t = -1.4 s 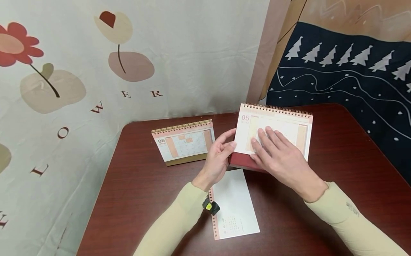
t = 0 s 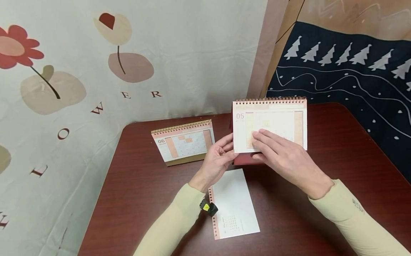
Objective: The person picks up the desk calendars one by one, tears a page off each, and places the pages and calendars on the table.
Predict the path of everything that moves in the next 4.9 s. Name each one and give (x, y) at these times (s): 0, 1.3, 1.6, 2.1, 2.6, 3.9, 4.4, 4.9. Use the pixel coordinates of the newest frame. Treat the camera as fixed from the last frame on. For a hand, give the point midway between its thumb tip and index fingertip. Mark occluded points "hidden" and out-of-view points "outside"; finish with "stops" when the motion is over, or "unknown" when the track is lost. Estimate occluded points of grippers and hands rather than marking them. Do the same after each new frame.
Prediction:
desk calendar with red base: (270, 132) (266, 130) (268, 130) (269, 128) (267, 127) (262, 128) (263, 129) (261, 132)
May calendar page: (270, 126) (267, 124) (269, 124) (270, 123) (269, 121) (264, 116) (261, 115) (267, 106)
right hand: (249, 150) (253, 145) (255, 145) (255, 148) (254, 149) (262, 140) (274, 126) (284, 101)

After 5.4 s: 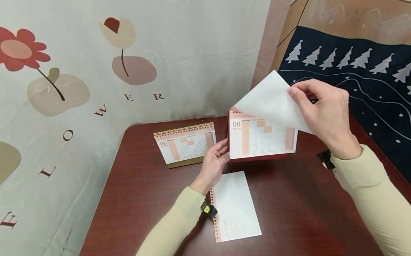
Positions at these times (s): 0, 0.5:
desk calendar with red base: (263, 135) (272, 147)
May calendar page: (271, 102) (288, 101)
right hand: (287, 87) (292, 76)

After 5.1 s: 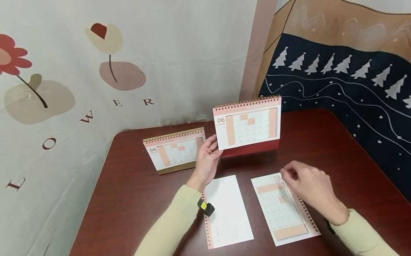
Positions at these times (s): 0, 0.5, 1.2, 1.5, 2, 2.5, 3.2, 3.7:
desk calendar with red base: (248, 127) (253, 127) (253, 135) (254, 137) (253, 136) (253, 134) (256, 142) hidden
left hand: (216, 141) (222, 139) (222, 146) (221, 148) (222, 150) (223, 148) (223, 152) unknown
right hand: (280, 172) (296, 159) (301, 154) stops

